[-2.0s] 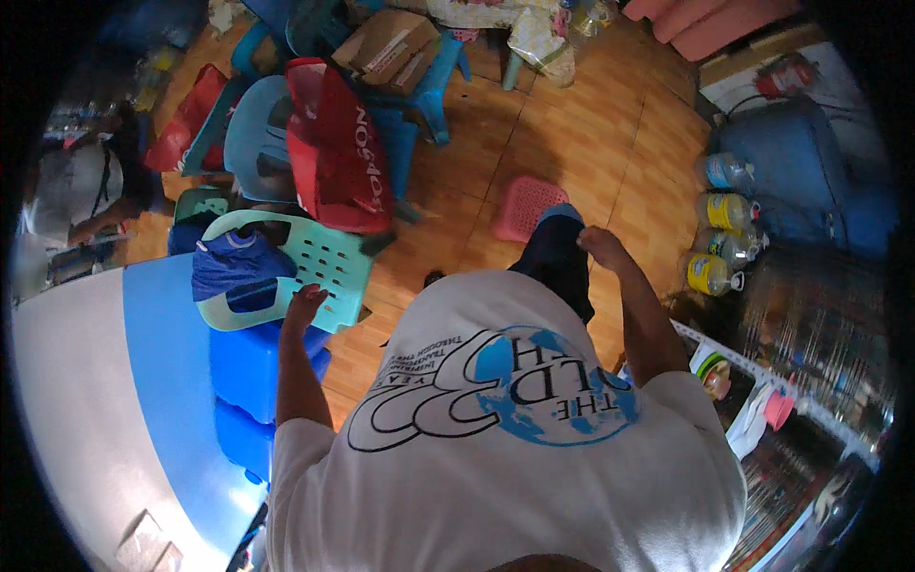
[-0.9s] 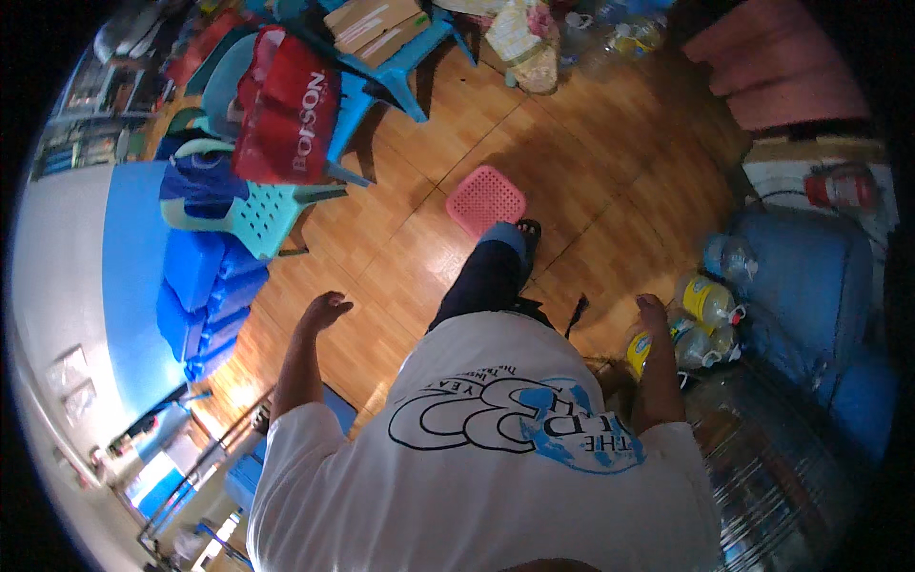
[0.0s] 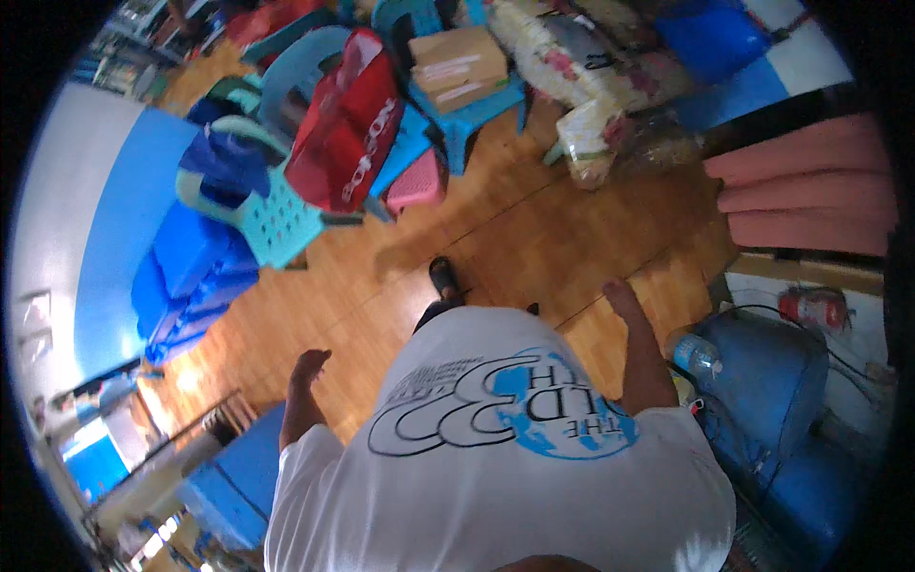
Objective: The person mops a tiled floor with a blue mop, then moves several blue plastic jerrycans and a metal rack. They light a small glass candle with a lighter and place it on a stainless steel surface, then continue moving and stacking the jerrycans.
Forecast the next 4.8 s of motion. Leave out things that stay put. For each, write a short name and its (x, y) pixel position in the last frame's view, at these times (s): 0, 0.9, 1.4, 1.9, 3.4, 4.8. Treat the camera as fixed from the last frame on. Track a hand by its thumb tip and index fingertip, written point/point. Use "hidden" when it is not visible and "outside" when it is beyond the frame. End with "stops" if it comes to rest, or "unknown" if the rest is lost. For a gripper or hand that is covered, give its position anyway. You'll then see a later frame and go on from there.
left hand: (329, 352)/(327, 358) (335, 305)/(334, 313) (377, 236)/(376, 231) (392, 217)/(382, 224) (420, 367)/(419, 372) (217, 425)/(225, 427)
right hand: (600, 288)/(603, 288) (693, 139)/(692, 144) (778, 50)/(776, 57) (780, 42)/(779, 48) (541, 159)/(544, 160) (281, 197)/(294, 191)

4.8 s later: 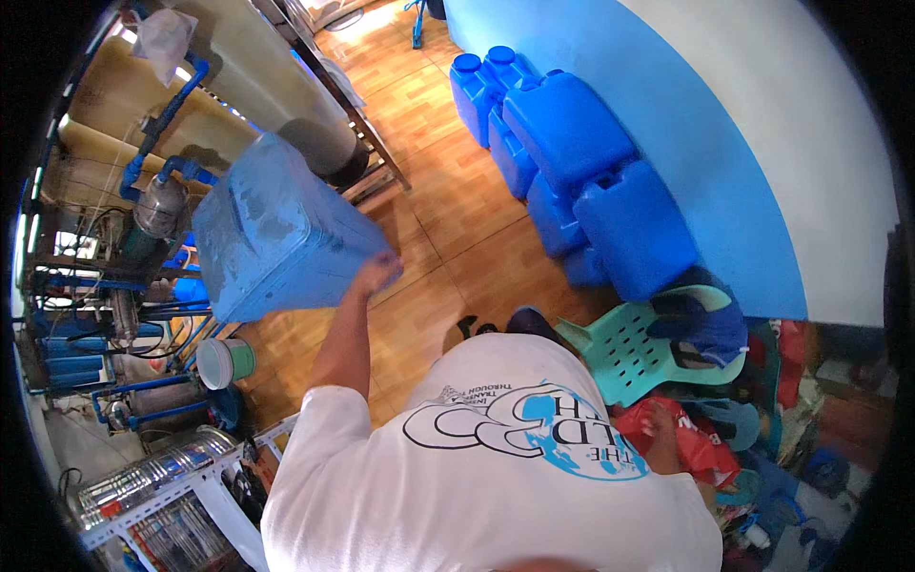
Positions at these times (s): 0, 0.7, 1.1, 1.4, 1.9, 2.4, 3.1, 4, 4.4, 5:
left hand: (401, 268)/(394, 266) (390, 214)/(388, 226) (369, 175)/(369, 189) (360, 144)/(361, 159) (353, 85)/(355, 95) (350, 80)/(354, 91) (329, 63)/(330, 74) (284, 56)/(289, 59) (239, 64)/(241, 73) (245, 73)/(251, 72)
right hand: (655, 405)/(653, 409) (469, 67)/(474, 65) (448, 62)/(454, 63) (457, 40)/(465, 40) outside/(377, 0) (402, 4)/(408, 5) (374, 2)/(378, 3) (288, 3)/(289, 6) (287, 10)/(290, 10) (216, 54)/(218, 55)

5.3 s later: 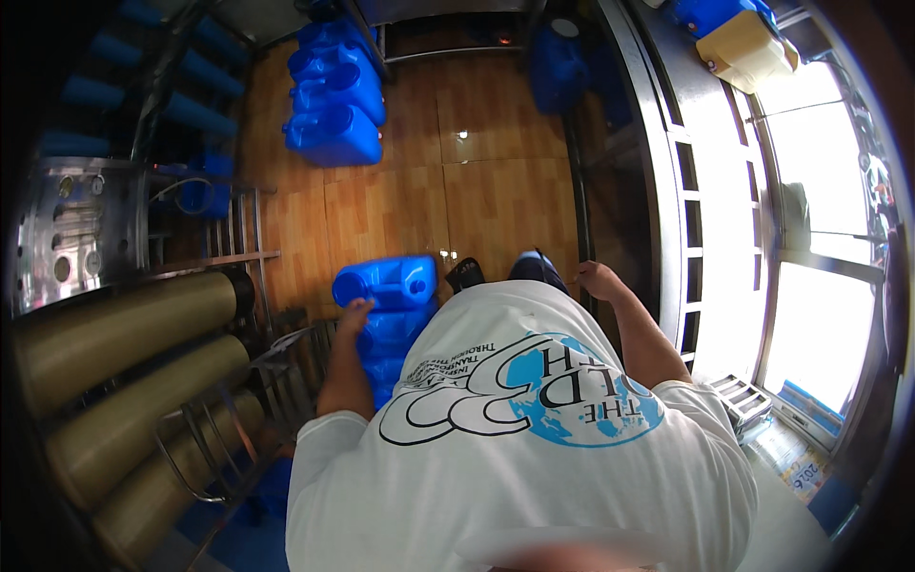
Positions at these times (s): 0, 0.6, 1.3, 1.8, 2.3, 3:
blue plastic jerrycan: (333, 136) (333, 136) (332, 140) (324, 133) (253, 20) outside
left hand: (374, 299)/(369, 304) (346, 174)/(343, 185) (315, 140)/(317, 129) (308, 134)/(308, 129) (186, 16)/(191, 11) unknown
right hand: (575, 281)/(579, 275) (476, 9)/(481, 0) outside outside outside (505, 64)/(519, 69)

